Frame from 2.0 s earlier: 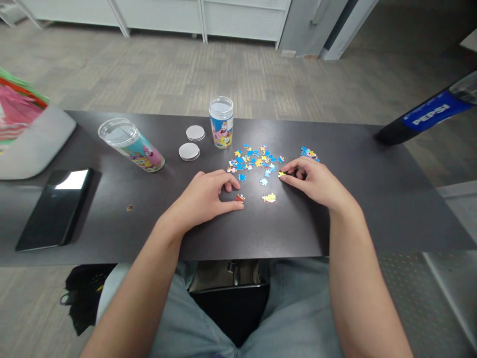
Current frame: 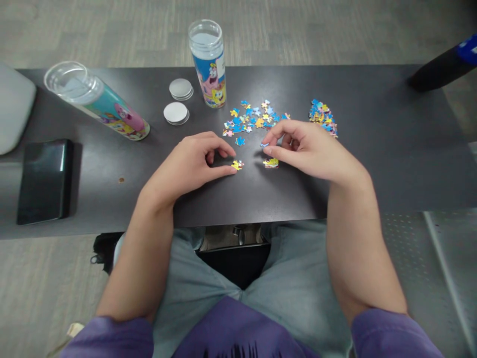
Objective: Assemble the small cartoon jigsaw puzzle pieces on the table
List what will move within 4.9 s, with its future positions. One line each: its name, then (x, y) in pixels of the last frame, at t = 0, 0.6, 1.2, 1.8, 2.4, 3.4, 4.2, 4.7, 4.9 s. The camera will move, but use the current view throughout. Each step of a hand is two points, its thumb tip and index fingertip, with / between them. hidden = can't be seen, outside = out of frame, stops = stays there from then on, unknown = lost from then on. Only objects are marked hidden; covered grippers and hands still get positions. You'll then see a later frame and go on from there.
yellow puzzle piece: (237, 165) (252, 148) (254, 149) (277, 153) stops
left hand: (236, 170)/(235, 161) (259, 153)/(244, 146) (264, 141)/(243, 140) (266, 182)/(272, 166) (266, 184)/(274, 169) (230, 145)/(231, 141) (237, 145)/(239, 143) stops
right hand: (259, 153)/(266, 150) (247, 155)/(257, 150) (249, 157)/(254, 143) (268, 157)/(280, 152) (271, 157)/(276, 156) (269, 124)/(265, 118) (270, 124)/(262, 121) stops

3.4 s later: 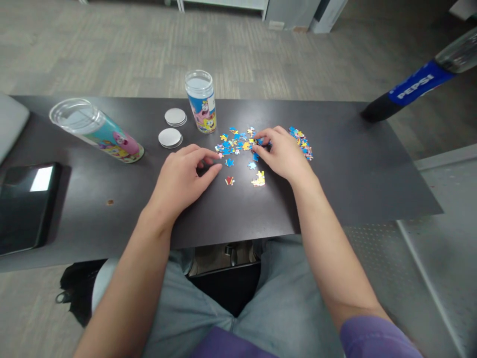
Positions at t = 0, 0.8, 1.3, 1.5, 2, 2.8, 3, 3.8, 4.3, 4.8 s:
yellow and white puzzle piece: hidden hidden hidden hidden (254, 150) (264, 150) (268, 155) (250, 175) (249, 180) (250, 181)
left hand: (221, 166)/(221, 162) (227, 165)/(228, 163) (227, 166)/(229, 166) (227, 166)/(230, 166) (226, 166)/(230, 166) (263, 194)/(266, 176) (259, 188)/(259, 168) (243, 175)/(247, 172) (243, 184)/(245, 181) (245, 185)/(246, 181)
right hand: (255, 146)/(252, 141) (256, 146)/(249, 143) (255, 149)/(247, 143) (255, 149)/(247, 145) (256, 155)/(251, 151) (258, 150)/(266, 143) (260, 155)/(269, 148) (241, 176)/(251, 164) (258, 178)/(263, 165) (256, 178)/(260, 165)

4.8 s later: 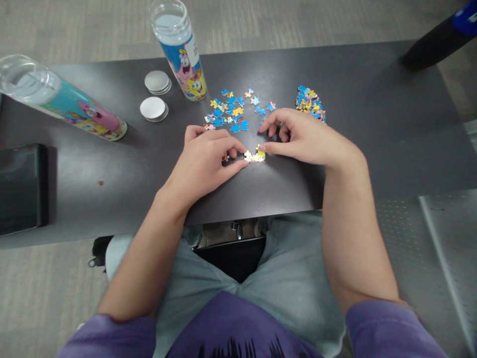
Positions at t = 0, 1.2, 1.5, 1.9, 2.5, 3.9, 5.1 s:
blue and yellow puzzle piece: hidden hidden hidden hidden hidden (267, 128) (258, 135)
left hand: (243, 161)/(244, 157) (236, 148)/(237, 144) (202, 134)/(208, 133) (204, 134)/(209, 132) (205, 138)/(210, 138) (216, 137)/(215, 137) (240, 161)/(242, 157)
right hand: (256, 152)/(261, 137) (265, 125)/(270, 120) (270, 110)/(272, 110) (254, 112)/(247, 113) (258, 99)/(259, 97) (256, 123)/(270, 120) (257, 138)/(259, 134)

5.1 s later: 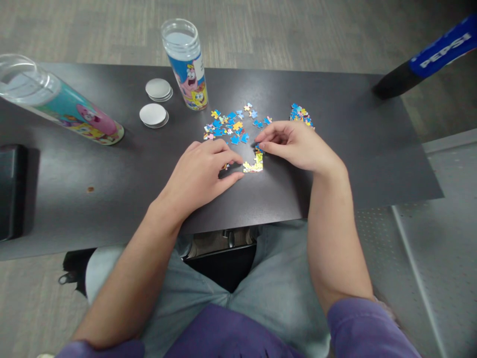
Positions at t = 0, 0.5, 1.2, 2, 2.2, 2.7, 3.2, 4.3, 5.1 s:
left hand: (238, 170)/(240, 165) (236, 170)/(239, 165) (235, 168)/(239, 157) (210, 156)/(210, 136) (210, 153)/(209, 133) (213, 155)/(214, 135) (222, 164)/(222, 159) (222, 164)/(224, 164) (222, 167)/(225, 168)
right hand: (255, 149)/(257, 145) (256, 153)/(259, 144) (256, 130)/(254, 128) (282, 113)/(285, 109) (273, 119)/(272, 117) (263, 121)/(261, 119) (245, 133)/(247, 132) (256, 120)/(253, 123) (256, 118)/(255, 119)

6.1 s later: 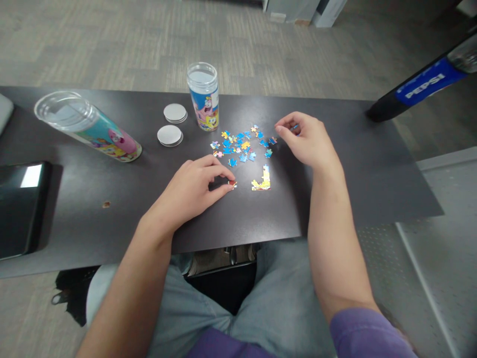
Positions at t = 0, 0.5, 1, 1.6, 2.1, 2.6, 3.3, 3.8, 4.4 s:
blue and pink puzzle piece: (273, 140) (273, 140) (273, 140) (266, 142) (247, 158) (234, 164) stops
left hand: (231, 185)/(235, 185) (232, 186)/(234, 186) (232, 185)/(234, 186) (231, 185)/(234, 185) (235, 184)/(236, 174) (232, 172)/(233, 160) (237, 173)/(234, 162) (236, 168)/(235, 163) (236, 168)/(238, 165)
right hand: (276, 128)/(275, 131) (281, 128)/(280, 129) (272, 147)/(270, 140) (263, 146)/(268, 139) (246, 161)/(251, 153) (231, 171)/(235, 159) (228, 166)/(242, 158) (228, 166)/(243, 161) (228, 160)/(243, 159)

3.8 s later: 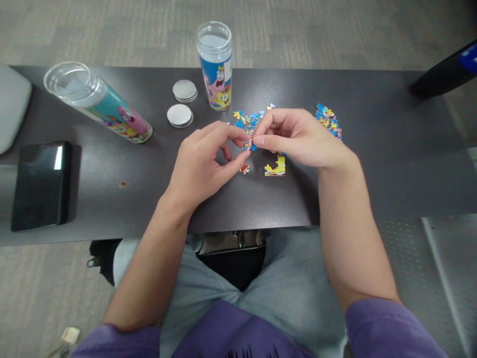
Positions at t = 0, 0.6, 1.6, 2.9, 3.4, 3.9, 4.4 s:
blue and pink puzzle piece: (250, 145) (252, 146) (290, 129) hidden hidden hidden hidden
left hand: (250, 151)/(248, 145) (251, 150)/(252, 146) (274, 187)/(273, 161) (248, 157)/(240, 128) (241, 165)/(238, 133) (226, 159)/(226, 131) (216, 157)/(223, 137)
right hand: (242, 147)/(257, 143) (242, 139)/(258, 140) (291, 125)/(292, 130) (276, 132)/(278, 132) (285, 129)/(288, 128) (267, 128)/(266, 126) (240, 137)/(230, 129)

